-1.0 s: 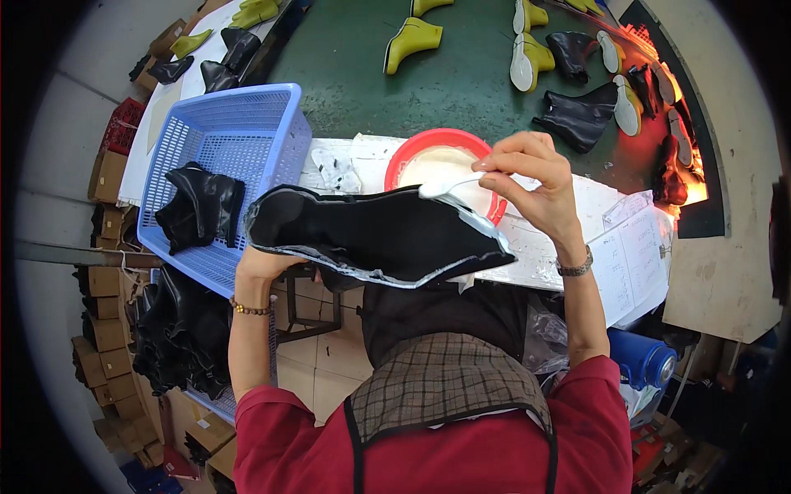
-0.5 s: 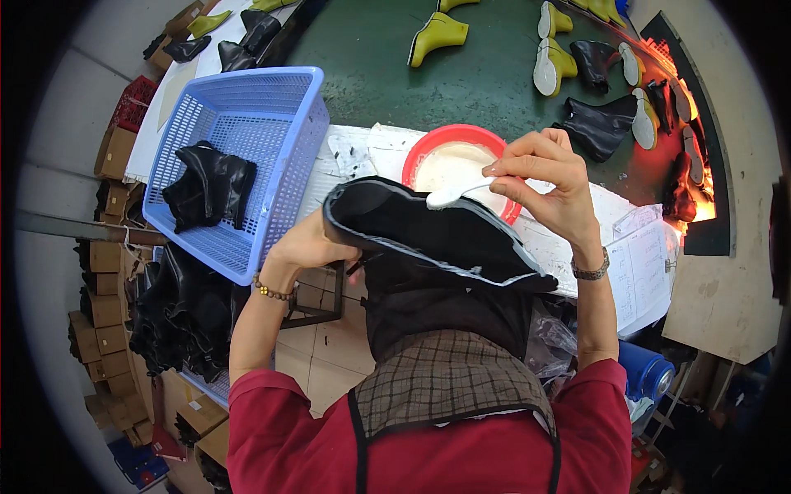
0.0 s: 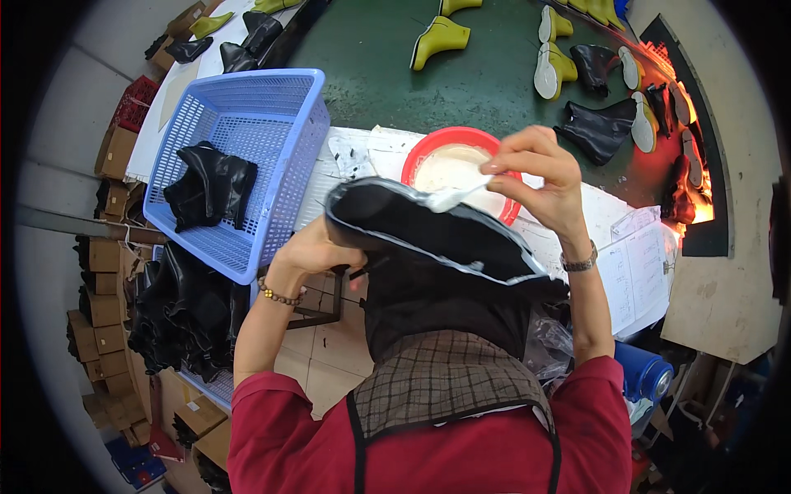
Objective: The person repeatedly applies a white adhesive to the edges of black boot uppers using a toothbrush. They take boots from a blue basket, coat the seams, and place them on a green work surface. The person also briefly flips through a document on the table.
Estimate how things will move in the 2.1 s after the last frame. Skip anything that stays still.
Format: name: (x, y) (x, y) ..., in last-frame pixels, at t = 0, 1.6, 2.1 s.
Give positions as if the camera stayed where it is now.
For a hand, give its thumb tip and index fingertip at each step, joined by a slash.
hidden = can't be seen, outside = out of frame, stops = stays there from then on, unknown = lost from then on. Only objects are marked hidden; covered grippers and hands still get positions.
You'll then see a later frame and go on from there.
white toothbrush: (477, 185) (563, 160) (573, 174)
black boot upper with glued edges: (439, 237) (497, 37) (497, 37)
black boot upper: (187, 203) (189, 203) (213, 182)
left hand: (356, 263)/(380, 235) (213, 143)/(185, 137) (194, 178)/(192, 180)
right hand: (488, 188)/(489, 169) (565, 162)/(553, 173) (576, 168)/(564, 177)

